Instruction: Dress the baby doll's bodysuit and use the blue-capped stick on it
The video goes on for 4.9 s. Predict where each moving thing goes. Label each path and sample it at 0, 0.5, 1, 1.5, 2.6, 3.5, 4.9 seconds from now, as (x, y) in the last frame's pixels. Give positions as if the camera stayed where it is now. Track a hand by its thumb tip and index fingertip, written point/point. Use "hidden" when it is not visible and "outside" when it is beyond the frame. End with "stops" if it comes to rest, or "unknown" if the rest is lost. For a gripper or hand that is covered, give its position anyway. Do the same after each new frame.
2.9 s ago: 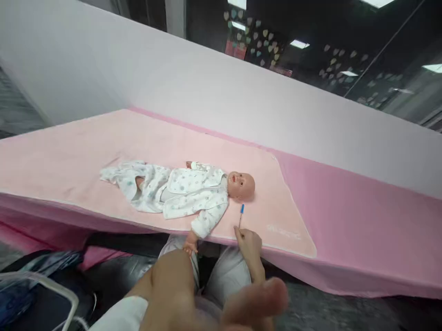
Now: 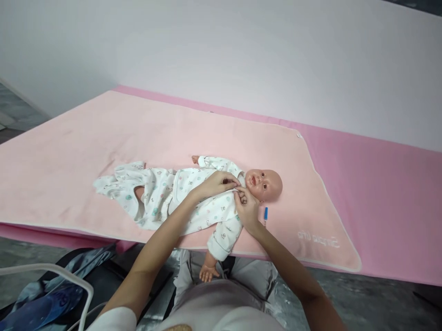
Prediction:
left hand: (238, 185)/(242, 188) (238, 185)/(239, 187) (238, 187)/(240, 185) (237, 187)/(241, 182) (236, 194)/(242, 180) (236, 194)/(242, 180) (217, 199)/(219, 192)
right hand: (236, 193)/(235, 191) (237, 193)/(235, 190) (237, 193)/(235, 189) (237, 194)/(235, 190) (239, 193)/(237, 192) (239, 193)/(237, 191) (219, 198)/(214, 190)

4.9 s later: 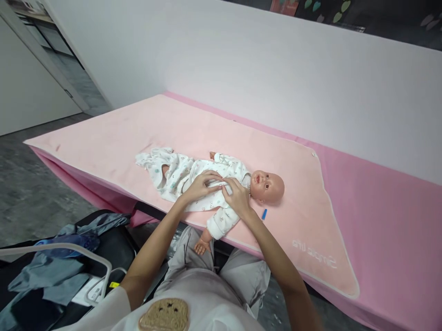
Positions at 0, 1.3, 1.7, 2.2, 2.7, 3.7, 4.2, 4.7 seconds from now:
white patterned baby bodysuit: (202, 182) (205, 183) (204, 182) (204, 181) (201, 181) (199, 181) (195, 189) (188, 210)
left hand: (223, 187)/(226, 182) (223, 186)/(223, 186) (211, 186)/(213, 183) (215, 189)/(219, 183) (205, 190)/(208, 183) (204, 188)/(208, 187) (207, 188)/(207, 184) (188, 327)/(199, 309)
right hand: (225, 186)/(222, 180) (228, 186)/(226, 184) (226, 187)/(226, 182) (227, 187)/(226, 181) (208, 188)/(209, 186) (211, 188)/(210, 186) (217, 202)/(215, 195) (220, 305)/(215, 295)

